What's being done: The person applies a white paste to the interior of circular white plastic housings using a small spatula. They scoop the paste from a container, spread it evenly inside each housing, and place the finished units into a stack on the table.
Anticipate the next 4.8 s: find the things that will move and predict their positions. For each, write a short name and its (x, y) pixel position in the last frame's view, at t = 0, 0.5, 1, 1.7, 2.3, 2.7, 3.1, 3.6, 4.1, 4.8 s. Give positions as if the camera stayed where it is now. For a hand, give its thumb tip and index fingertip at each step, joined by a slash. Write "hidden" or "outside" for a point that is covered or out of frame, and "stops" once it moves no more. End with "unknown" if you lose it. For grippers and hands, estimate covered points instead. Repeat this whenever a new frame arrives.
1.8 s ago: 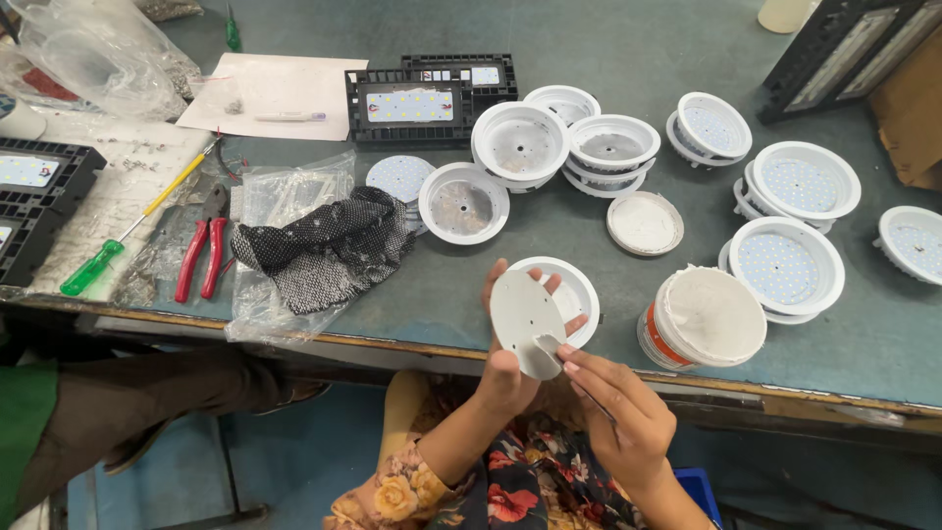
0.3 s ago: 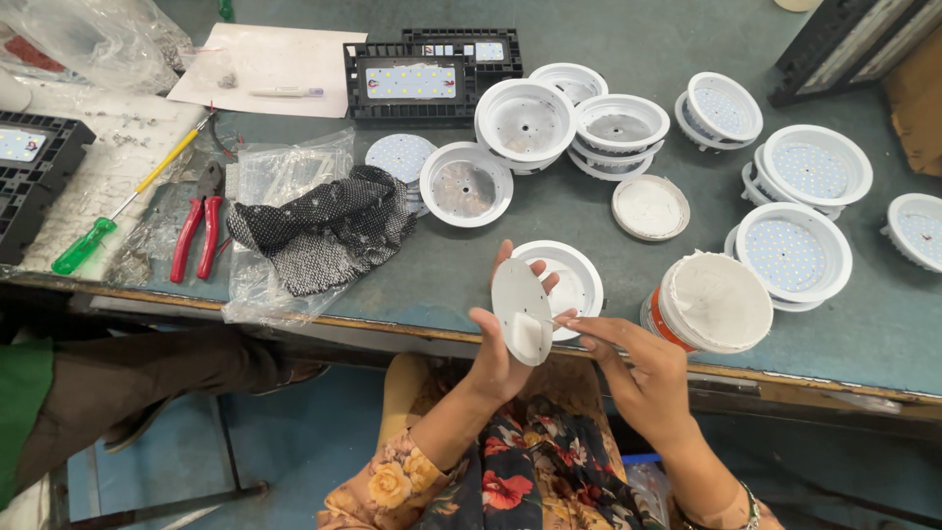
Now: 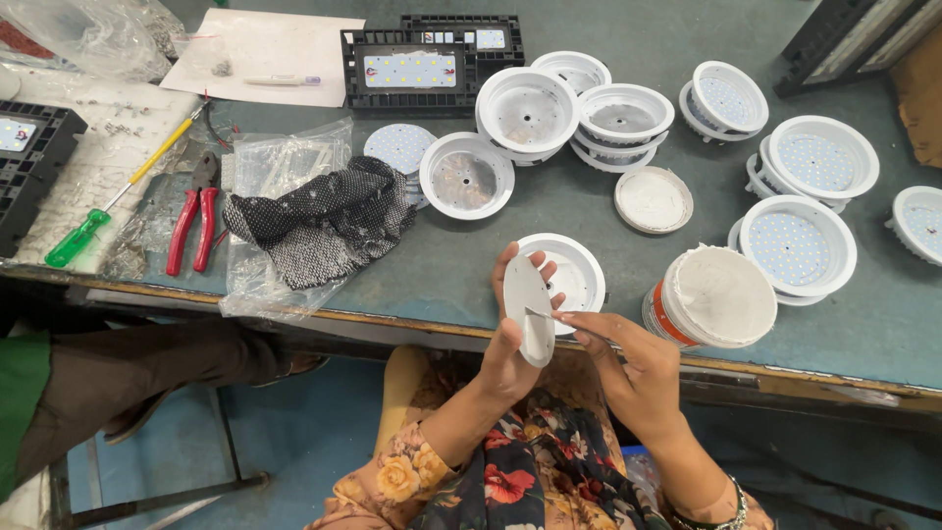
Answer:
small flat metal spatula: (545, 314) (547, 342) (580, 296) (551, 303) (577, 295) (558, 307) (575, 327) (547, 355) (574, 371) (563, 308)
round white LED board: (528, 311) (519, 299) (541, 329) (545, 329) (542, 326) (542, 321) (529, 314) (535, 325) (526, 315) (523, 319)
left hand: (505, 329)/(512, 247) (513, 326)/(494, 246) (513, 352)/(547, 260) (516, 339)/(542, 261) (499, 331)/(544, 254) (506, 324)/(540, 255) (468, 279)/(534, 250) (483, 263)/(562, 265) (474, 254)/(543, 254) (495, 291)/(533, 246)
right hand: (581, 333)/(572, 314) (588, 362)/(573, 344) (607, 314)/(603, 295) (561, 330)/(558, 310) (594, 309)/(588, 290) (579, 335)/(576, 313) (607, 347)/(604, 330) (563, 377)/(557, 365) (586, 404)/(583, 393) (592, 330)/(583, 313)

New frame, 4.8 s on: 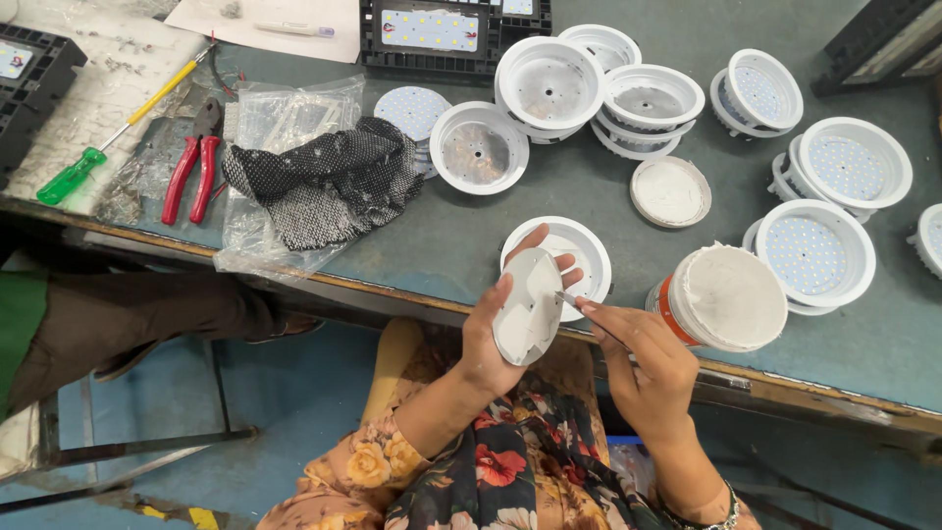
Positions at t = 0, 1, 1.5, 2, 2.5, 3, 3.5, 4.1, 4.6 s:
small flat metal spatula: (570, 299) (569, 317) (599, 355) (573, 287) (574, 300) (542, 306) (565, 284) (553, 295) (533, 331)
round white LED board: (527, 306) (546, 303) (540, 296) (549, 310) (549, 312) (537, 309) (539, 312) (535, 323) (536, 305)
left hand: (501, 275)/(544, 230) (524, 267)/(559, 227) (494, 256)/(534, 222) (514, 280)/(565, 237) (537, 289)/(558, 237) (516, 285)/(536, 230) (514, 280)/(551, 230) (514, 288)/(545, 239) (506, 263)/(537, 227)
right hand: (597, 324)/(591, 306) (607, 340)/(596, 327) (633, 376)/(627, 370) (597, 309)/(594, 291) (582, 306)/(590, 287) (549, 331)/(549, 312) (593, 307)/(591, 289) (580, 312)/(577, 296) (555, 355)/(550, 340)

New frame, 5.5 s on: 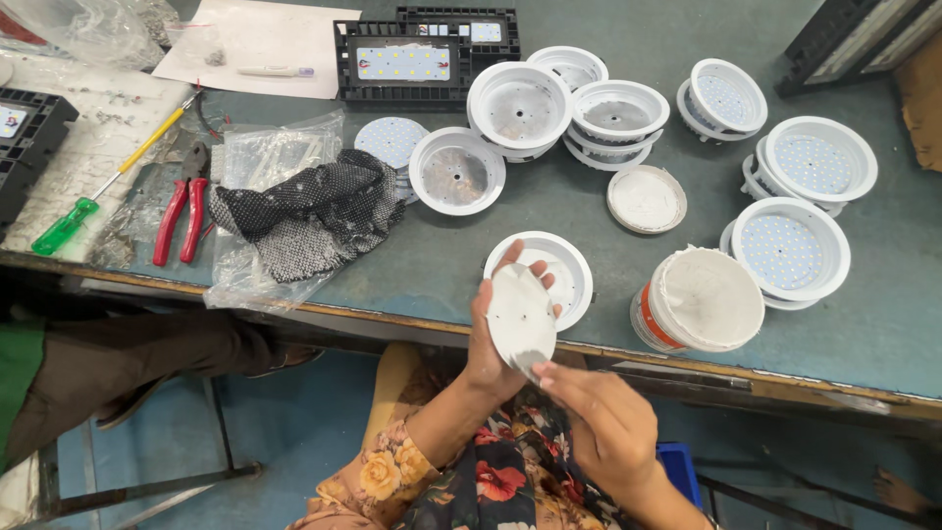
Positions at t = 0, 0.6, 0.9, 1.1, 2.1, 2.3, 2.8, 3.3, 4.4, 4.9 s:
small flat metal spatula: (533, 365) (697, 375) (870, 392) (860, 389) (854, 334) (856, 340) (860, 353) (856, 362) (851, 352) (848, 343)
round white LED board: (521, 318) (534, 274) (534, 284) (537, 280) (536, 0) (550, 39) outside stops
round white plastic housing: (539, 281) (539, 281) (539, 281) (543, 277) outside (553, 34) outside stops
stack of white LED light housings: (724, 100) (724, 100) (724, 100) (724, 100) (724, 100) (724, 100) (724, 100) (681, 70) outside outside
stack of white LED light housings: (817, 163) (817, 163) (817, 163) (817, 163) (817, 163) (817, 163) (817, 163) (817, 163) (687, 41) outside
left hand: (482, 281)/(519, 247) (571, 297)/(579, 248) (509, 262)/(491, 226) (508, 273)/(496, 258) (502, 9)/(488, 9) (530, 28)/(528, 40) (640, 37)/outside (698, 110)/(710, 109) (670, 68)/(692, 66) (671, 5)/outside
right hand: (567, 390)/(552, 375) (726, 402)/(734, 388) (898, 419)/(894, 405) (883, 402)/(876, 398) (875, 336)/(863, 330) (889, 327)/(879, 319) (874, 362)/(870, 357) (882, 371)/(875, 362) (872, 362)/(864, 355) (867, 358)/(863, 350)

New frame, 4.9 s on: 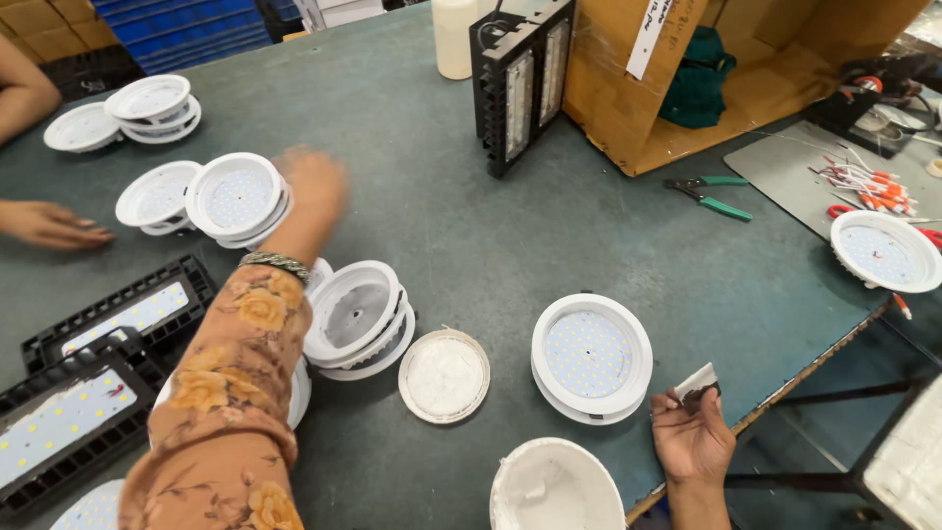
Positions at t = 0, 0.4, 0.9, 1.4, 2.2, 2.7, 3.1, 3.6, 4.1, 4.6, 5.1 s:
small flat metal spatula: (695, 387) (695, 382) (700, 386) (687, 383) (701, 402) (708, 391) (675, 399) (736, 478) outside outside (541, 511)
stack of white LED light housings: (237, 199) outside stops
stack of white LED light housings: (590, 356) (589, 353) (510, 251) (501, 252) (247, 215) (111, 197) outside stops
round white plastic housing: (352, 312) (352, 312) (352, 312) (352, 312) (352, 312) (352, 312) (352, 312) (352, 328) (335, 290) (295, 253) outside
left hand: (344, 174)/(341, 161) (544, 362)/(567, 374) (480, 281)/(514, 261) (550, 302)/(574, 284) (322, 217)/(311, 189) (225, 243)/(216, 225) (299, 455)/(305, 406) (400, 394)/(383, 348) (391, 326)/(371, 301) (268, 274)/(268, 268) outside
right hand: (717, 394)/(709, 388) (714, 390)/(709, 385) (717, 391)/(712, 390) (708, 389)/(701, 390) (733, 376)/(722, 376) (729, 401)/(725, 392) (693, 406)/(690, 400) (759, 490)/(749, 481) outside outside outside/(541, 515)

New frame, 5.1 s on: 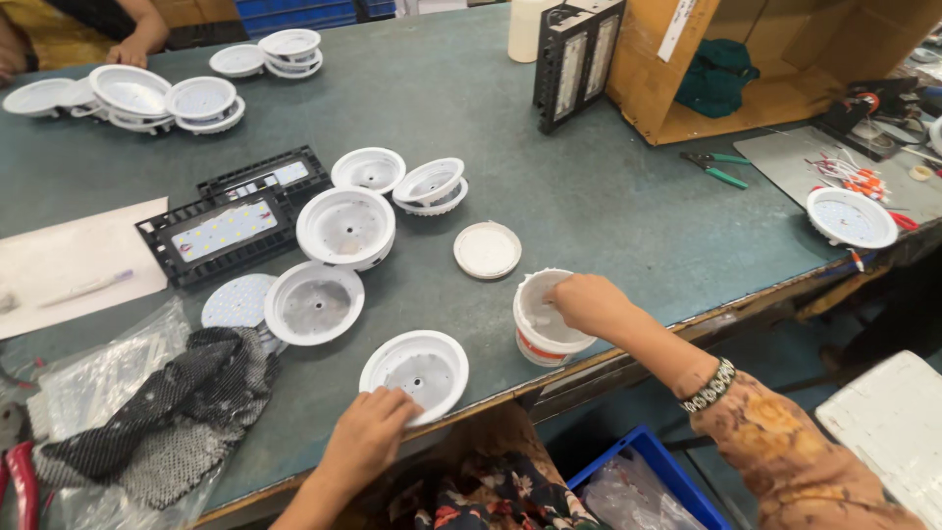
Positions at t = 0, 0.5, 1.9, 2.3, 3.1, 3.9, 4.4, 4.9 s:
small flat metal spatula: (551, 299) (575, 281) (593, 302) (589, 302) (410, 354) (381, 372) (409, 404) (399, 358)
round white plastic housing: (414, 377) (420, 372) (424, 371) (423, 371) (431, 368) stops
left hand: (402, 427)/(416, 413) (425, 429)/(433, 407) (387, 396)/(376, 375) (387, 398)/(374, 375) (379, 362)/(372, 355) stops
right hand: (565, 309)/(550, 305) (578, 283)/(567, 273) (595, 303)/(585, 295) (599, 303)/(593, 292) (427, 358)/(412, 351) (403, 381)/(384, 376) (445, 407)/(416, 412) (431, 351)/(405, 354)

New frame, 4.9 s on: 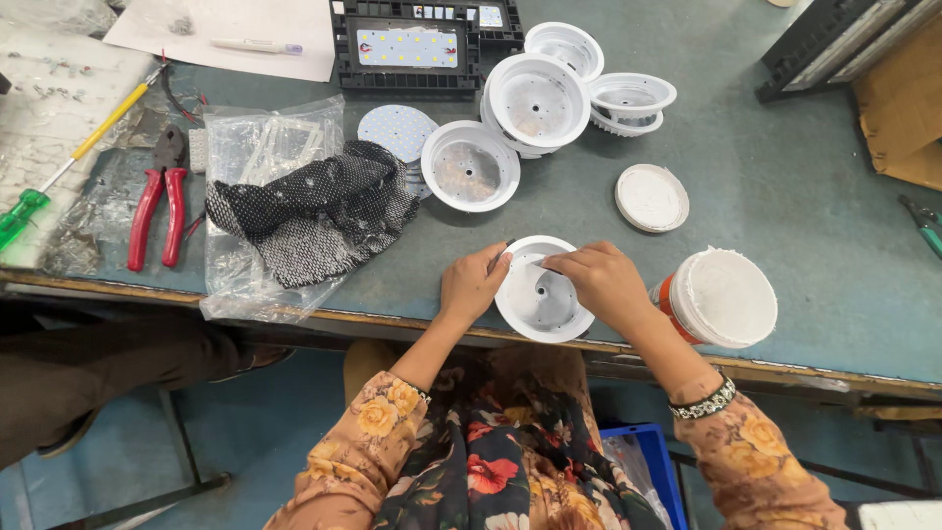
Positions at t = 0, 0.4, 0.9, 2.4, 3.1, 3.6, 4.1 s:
small flat metal spatula: (540, 265) (554, 297) (525, 279) (558, 275) (567, 310) (568, 278) (552, 278)
left hand: (509, 256)/(509, 247) (509, 256)/(508, 247) (509, 256)/(507, 244) (528, 242)/(530, 229) (521, 280)/(520, 258) stops
right hand: (575, 274)/(548, 264) (578, 320)/(556, 302) (558, 279)/(527, 278) (577, 278)/(563, 273) (588, 330)/(567, 316) (574, 290)/(569, 281) (575, 295)/(560, 281)

